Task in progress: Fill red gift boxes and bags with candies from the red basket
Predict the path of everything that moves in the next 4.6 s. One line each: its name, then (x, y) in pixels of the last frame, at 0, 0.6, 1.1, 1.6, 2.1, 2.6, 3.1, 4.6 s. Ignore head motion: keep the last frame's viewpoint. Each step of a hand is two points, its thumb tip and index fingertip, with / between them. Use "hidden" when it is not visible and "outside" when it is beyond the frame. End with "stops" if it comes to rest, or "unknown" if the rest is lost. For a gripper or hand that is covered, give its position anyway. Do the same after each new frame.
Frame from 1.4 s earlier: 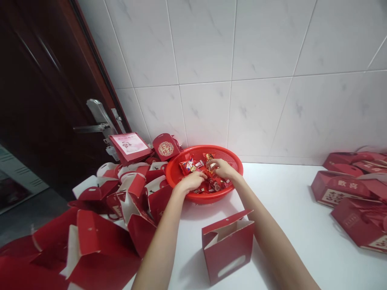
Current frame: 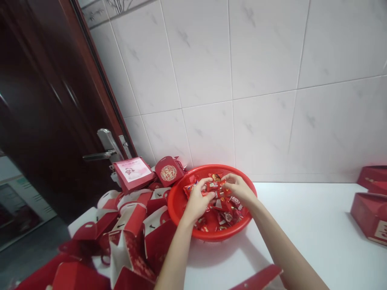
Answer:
left hand: (215, 193)/(214, 179) (209, 183)/(214, 182) (206, 190)/(210, 187) (206, 229)/(210, 221) (207, 230)/(213, 232) (208, 217)/(211, 213) (210, 211)/(212, 209) (197, 177)/(195, 183)
right hand: (221, 185)/(222, 181) (217, 185)/(219, 182) (221, 182)/(223, 181) (223, 185)/(226, 181) (223, 189)/(221, 185) (231, 186)/(226, 185) (228, 204)/(228, 198) (220, 203)/(218, 205)

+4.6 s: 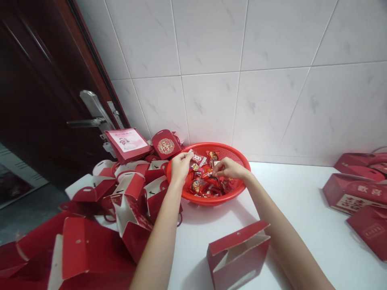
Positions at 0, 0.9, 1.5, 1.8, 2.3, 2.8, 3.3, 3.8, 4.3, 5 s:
red gift box with window: (239, 258) (239, 258) (239, 258) (239, 258) (239, 258) (239, 260) (245, 257) stops
candy bunch with red and gold packet: (216, 172) (217, 156) (240, 145) (234, 160) (287, 166) (291, 227) (271, 237) (257, 239) (249, 257) hidden
left hand: (195, 151)/(193, 157) (206, 151)/(204, 151) (209, 143)/(207, 147) (221, 149)/(218, 153) (236, 280)/(229, 283) (239, 252)/(242, 239) (240, 273)/(249, 234) (236, 269)/(252, 232) (236, 268)/(254, 228) (236, 269)/(237, 245)
right hand: (216, 176)/(213, 178) (216, 161)/(215, 155) (246, 145)/(237, 149) (241, 170)/(230, 164) (312, 167)/(288, 165) (321, 249)/(282, 214) (288, 274)/(260, 233) (268, 258)/(275, 249) (266, 239)/(255, 236) (253, 257)/(250, 249)

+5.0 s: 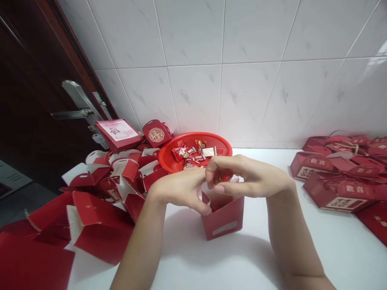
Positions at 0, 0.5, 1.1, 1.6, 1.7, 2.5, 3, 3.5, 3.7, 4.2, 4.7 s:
red gift box with window: (223, 213) (223, 213) (206, 176) (216, 145) (214, 158) (212, 167) (214, 171) (217, 169) (215, 170) (259, 195) (369, 219)
left hand: (210, 210)/(212, 197) (209, 204)/(216, 194) (185, 146)/(193, 142) (172, 127)/(181, 114) (165, 125)/(171, 109) (203, 141)/(201, 132) (203, 142)/(195, 137) (205, 142)/(205, 140) (205, 143)/(205, 142) (215, 163)/(215, 154) (207, 165)/(209, 157)
right hand: (214, 191)/(213, 188) (213, 188)/(212, 189) (214, 149)/(207, 135) (235, 126)/(229, 132) (234, 127)/(228, 132) (225, 136)/(217, 127) (222, 134)/(217, 134) (223, 136)/(221, 134) (221, 139)/(216, 140) (276, 174)/(272, 175) outside

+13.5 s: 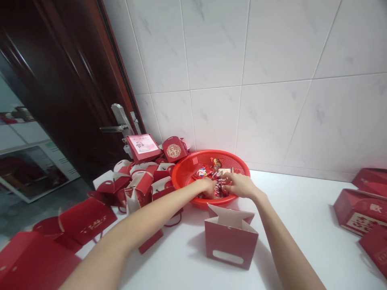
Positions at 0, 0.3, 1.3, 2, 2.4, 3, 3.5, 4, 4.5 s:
handful of small wrapped candies: (224, 185) (223, 177) (226, 183) (226, 183) (225, 183) (225, 183) (225, 181) stops

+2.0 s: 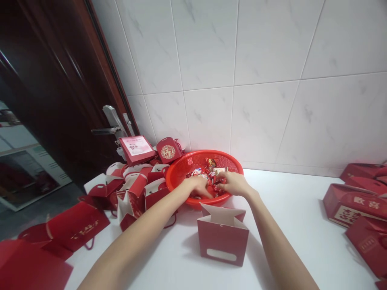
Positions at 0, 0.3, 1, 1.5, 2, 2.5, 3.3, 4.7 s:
left hand: (210, 199)/(205, 193) (203, 206)/(201, 201) (202, 195)/(209, 194) (206, 185)/(213, 184) (209, 200)/(216, 200) (212, 184)/(219, 179) (216, 182)/(221, 173) (218, 185)/(222, 175)
right hand: (219, 185)/(217, 182) (219, 185)/(217, 182) (219, 185)/(217, 181) (219, 185)/(217, 179) (219, 185)/(217, 181) (222, 183)/(216, 172) (224, 182)/(216, 170) (228, 174)/(222, 161)

